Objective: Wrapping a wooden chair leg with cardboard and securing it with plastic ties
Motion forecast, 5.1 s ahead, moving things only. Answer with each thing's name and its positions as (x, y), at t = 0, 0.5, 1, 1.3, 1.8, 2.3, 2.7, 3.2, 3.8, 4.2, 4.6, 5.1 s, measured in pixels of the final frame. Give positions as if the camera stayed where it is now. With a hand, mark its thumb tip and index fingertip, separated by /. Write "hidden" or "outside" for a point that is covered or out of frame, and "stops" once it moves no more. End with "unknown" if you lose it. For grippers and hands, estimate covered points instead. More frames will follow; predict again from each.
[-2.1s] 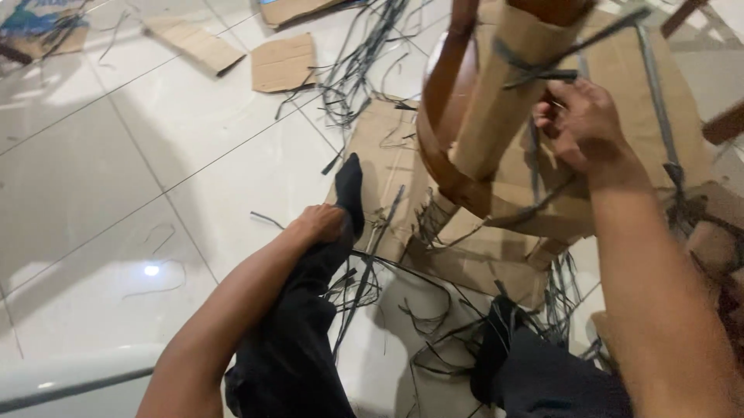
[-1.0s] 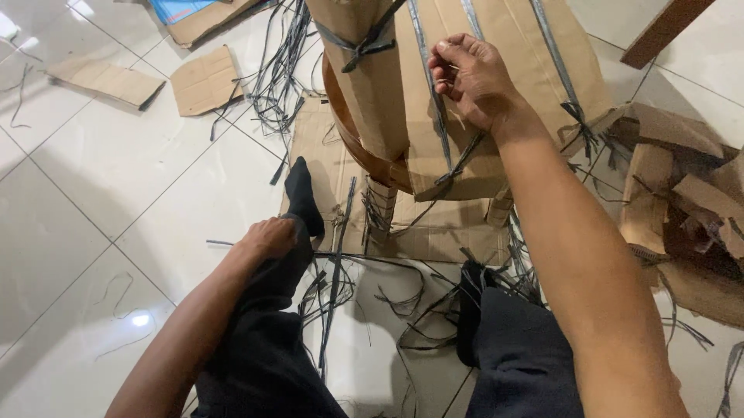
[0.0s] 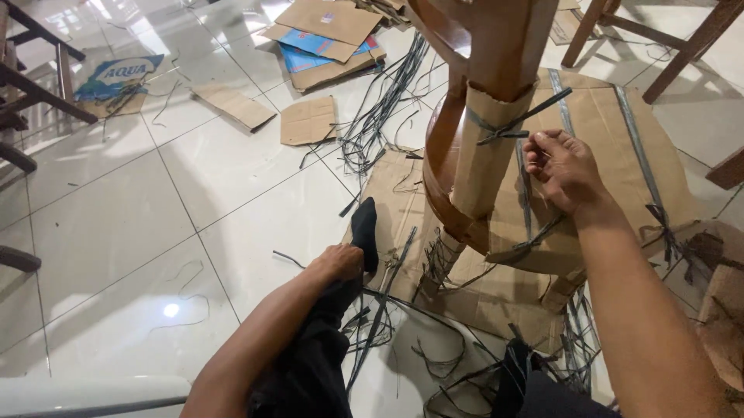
black plastic tie: hidden hidden hidden hidden hidden hidden hidden hidden outside outside (665, 395) outside
left hand: (357, 270)/(354, 271) (355, 270)/(351, 272) (354, 271)/(353, 270) (355, 269)/(352, 270) (357, 269)/(353, 269) (359, 267)/(354, 267) (344, 271)/(346, 269) (298, 264)/(290, 271) (292, 265)/(280, 269) (293, 264)/(285, 270) (293, 263)/(285, 266) (352, 273)/(347, 271)
right hand: (538, 133)/(540, 137) (539, 137)/(538, 136) (539, 134)/(540, 136) (541, 134)/(541, 134) (539, 135)/(539, 137) (541, 134)/(541, 136) (710, 111)/(675, 113) outside outside (615, 413)/outside (669, 390)/(665, 391) outside

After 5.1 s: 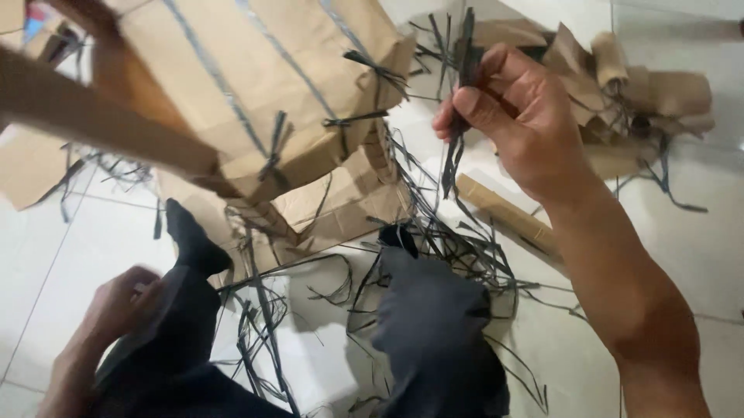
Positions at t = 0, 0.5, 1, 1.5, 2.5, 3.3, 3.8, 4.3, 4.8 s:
black plastic tie: (460, 110) (188, 198) (129, 309) (78, 230) (124, 206) (136, 209) (31, 117) (70, 139) (86, 179)
black plastic tie: hidden hidden hidden hidden (300, 150) (164, 37) (178, 133) (196, 111) (210, 162)
left hand: (159, 291)/(158, 291) (289, 273)/(273, 229) (80, 278)/(153, 300) (22, 214)/(89, 204) outside/(27, 212) (37, 159)/(73, 153) (65, 106)/(99, 92) (50, 150)/(73, 137) (107, 194)/(109, 190)
right hand: (459, 100)/(463, 91) (172, 212)/(175, 201) (188, 291)/(196, 300) (200, 230)/(208, 256) (319, 129)/(317, 155) (230, 84)/(231, 110) (108, 109)/(120, 119) (200, 106)/(191, 99) (199, 175)/(176, 179)

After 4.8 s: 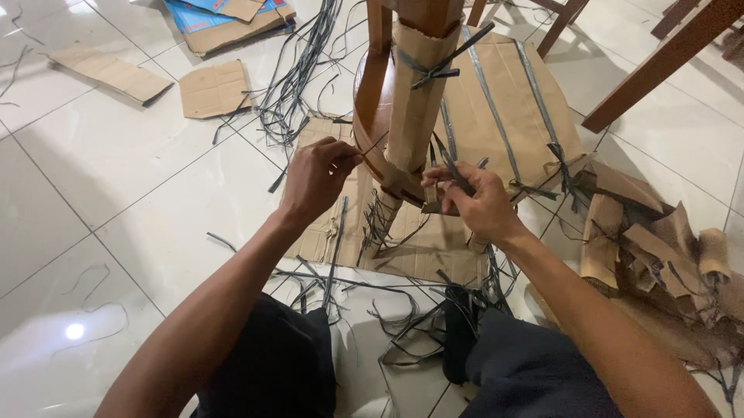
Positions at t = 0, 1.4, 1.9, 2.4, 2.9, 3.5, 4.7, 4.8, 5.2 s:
black plastic tie: (374, 145) (398, 169) (407, 171) (406, 167) (407, 158) (401, 163) (402, 162) (400, 159) (403, 167)
black plastic tie: (458, 176) (421, 157) (420, 171) (420, 180) (441, 164) (434, 166) (425, 159) (427, 163) (419, 158)
left hand: (360, 158)/(362, 156) (393, 195)/(396, 195) (393, 183)/(401, 166) (413, 165)/(412, 183) (391, 155)/(396, 156) (389, 154)/(385, 157) (402, 177)/(406, 177) (396, 169)/(395, 155) (402, 177)/(399, 171)
right hand: (442, 180)/(427, 175) (397, 179)/(399, 177) (410, 178)/(416, 173) (413, 177)/(421, 176) (421, 163)/(421, 171) (416, 174)/(427, 173) (403, 168)/(407, 166) (406, 170)/(413, 168) (403, 165)/(399, 165)

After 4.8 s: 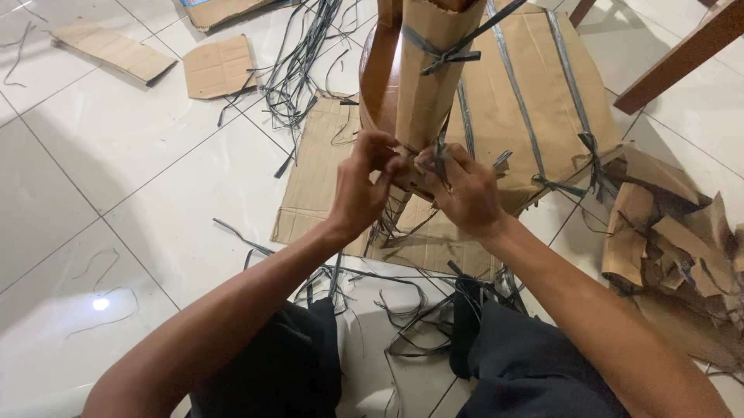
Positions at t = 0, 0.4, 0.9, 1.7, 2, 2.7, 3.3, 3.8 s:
black plastic tie: (441, 156) (432, 151) (432, 137) (434, 145) (433, 146) (447, 148) (436, 161) (439, 158)
left hand: (406, 162)/(405, 146) (412, 171)/(408, 164) (414, 171)/(415, 165) (400, 164)/(406, 159) (400, 170)/(405, 163) (414, 154)/(410, 151) (418, 163)/(412, 161) (419, 155)/(419, 163)
right hand: (416, 163)/(425, 160) (413, 159)/(409, 159) (421, 164)/(422, 167) (414, 158)/(418, 157) (414, 155)/(418, 157) (420, 165)/(426, 159) (419, 154)/(443, 165) (425, 160)/(445, 169)

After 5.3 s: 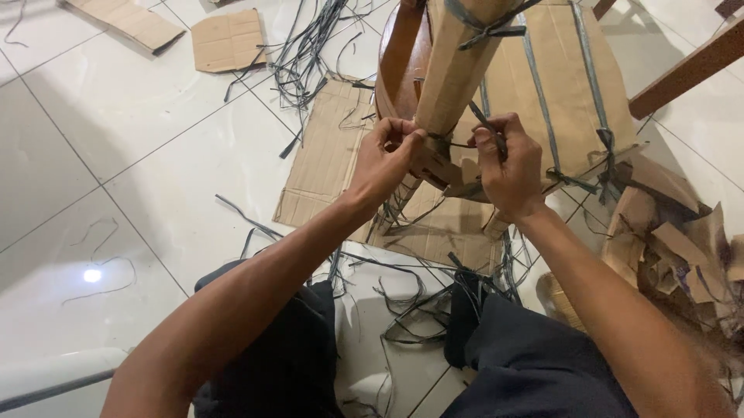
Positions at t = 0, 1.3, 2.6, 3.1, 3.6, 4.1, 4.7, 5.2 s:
black plastic tie: (491, 128) (425, 25) (433, 127) (420, 109) (416, 110) (448, 106) (450, 113) (451, 104)
left hand: (423, 133)/(417, 132) (432, 40)/(447, 19) (411, 135)/(415, 131) (425, 146)/(429, 146) (449, 149)/(452, 149) (444, 121)/(454, 87) (435, 129)/(442, 113) (440, 115)/(442, 100)
right hand: (484, 123)/(476, 129) (472, 66)/(465, 65) (468, 106)/(455, 101) (453, 105)/(446, 101) (451, 116)/(433, 109) (450, 118)/(448, 119) (462, 103)/(454, 104) (462, 113)/(465, 115)

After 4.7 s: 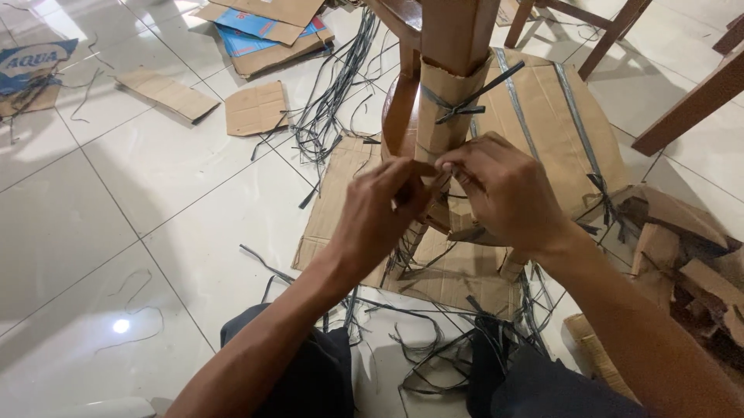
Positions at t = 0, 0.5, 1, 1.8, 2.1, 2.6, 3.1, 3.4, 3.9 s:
black plastic tie: (442, 172) (442, 164) (451, 159) (443, 154) (443, 155) (448, 156) (442, 152) (449, 154) (454, 149)
left hand: (430, 186)/(435, 172) (433, 173)/(435, 161) (450, 156)/(448, 183) (392, 147)/(399, 148) (393, 142)/(399, 146) (434, 169)/(423, 162) (423, 158)/(418, 169) (443, 160)/(431, 159) (441, 167)/(446, 163)
right hand: (450, 164)/(444, 165) (452, 172)/(455, 173) (448, 172)/(448, 171) (473, 156)/(465, 158) (478, 150)/(468, 157) (481, 156)/(481, 157) (493, 149)/(489, 152) (478, 158)/(478, 162) (481, 149)/(475, 143)

